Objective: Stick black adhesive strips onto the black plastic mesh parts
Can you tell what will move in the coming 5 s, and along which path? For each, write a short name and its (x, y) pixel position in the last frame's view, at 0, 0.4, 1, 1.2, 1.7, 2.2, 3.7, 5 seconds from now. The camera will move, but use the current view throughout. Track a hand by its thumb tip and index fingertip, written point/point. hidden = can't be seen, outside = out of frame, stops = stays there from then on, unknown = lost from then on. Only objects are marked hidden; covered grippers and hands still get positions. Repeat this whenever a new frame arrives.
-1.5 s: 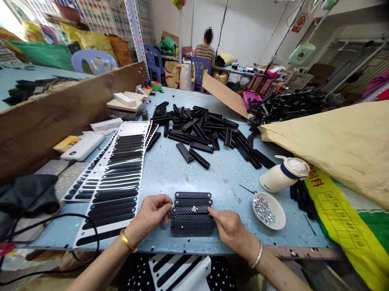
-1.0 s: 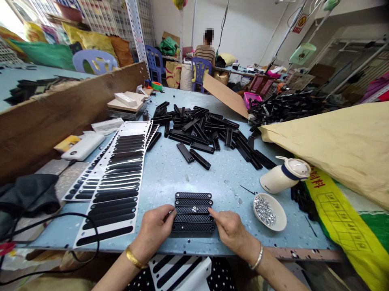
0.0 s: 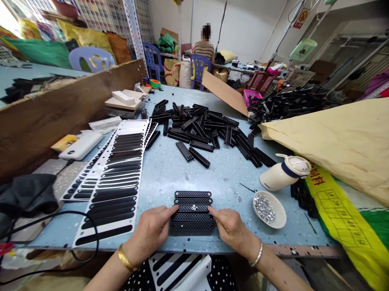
left hand: (167, 215)/(178, 207) (163, 215)/(178, 209) (157, 217)/(176, 210) (167, 215)/(179, 206) (190, 209)/(190, 216) (179, 217)/(182, 221) (152, 234)/(175, 219) (180, 229)/(180, 235)
right hand: (219, 216)/(207, 209) (219, 216)/(207, 209) (218, 214)/(206, 208) (213, 212)/(204, 207) (200, 208)/(196, 213) (205, 218)/(199, 218) (221, 230)/(208, 219) (199, 213)/(198, 218)

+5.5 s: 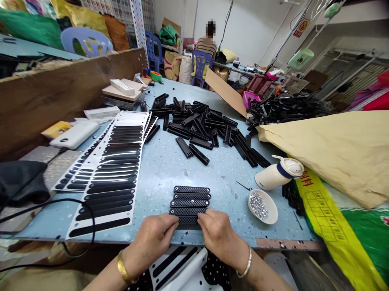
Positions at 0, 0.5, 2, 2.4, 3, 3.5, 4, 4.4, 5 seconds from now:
left hand: (175, 222)/(182, 225) (170, 221)/(179, 216) (166, 243)/(178, 223) unknown
right hand: (202, 218)/(199, 226) (207, 228)/(199, 218) (219, 232)/(206, 227) unknown

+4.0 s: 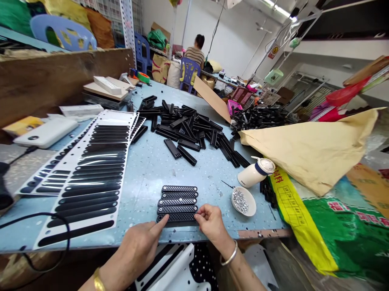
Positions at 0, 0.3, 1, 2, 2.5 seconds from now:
left hand: (154, 230)/(169, 214) (146, 231)/(164, 215) (156, 228)/(163, 216) (196, 184)/(194, 168) (255, 179)/(252, 165)
right hand: (191, 213)/(197, 217) (192, 213)/(197, 219) (189, 203)/(184, 206) (268, 174)/(273, 172) (255, 162)/(257, 157)

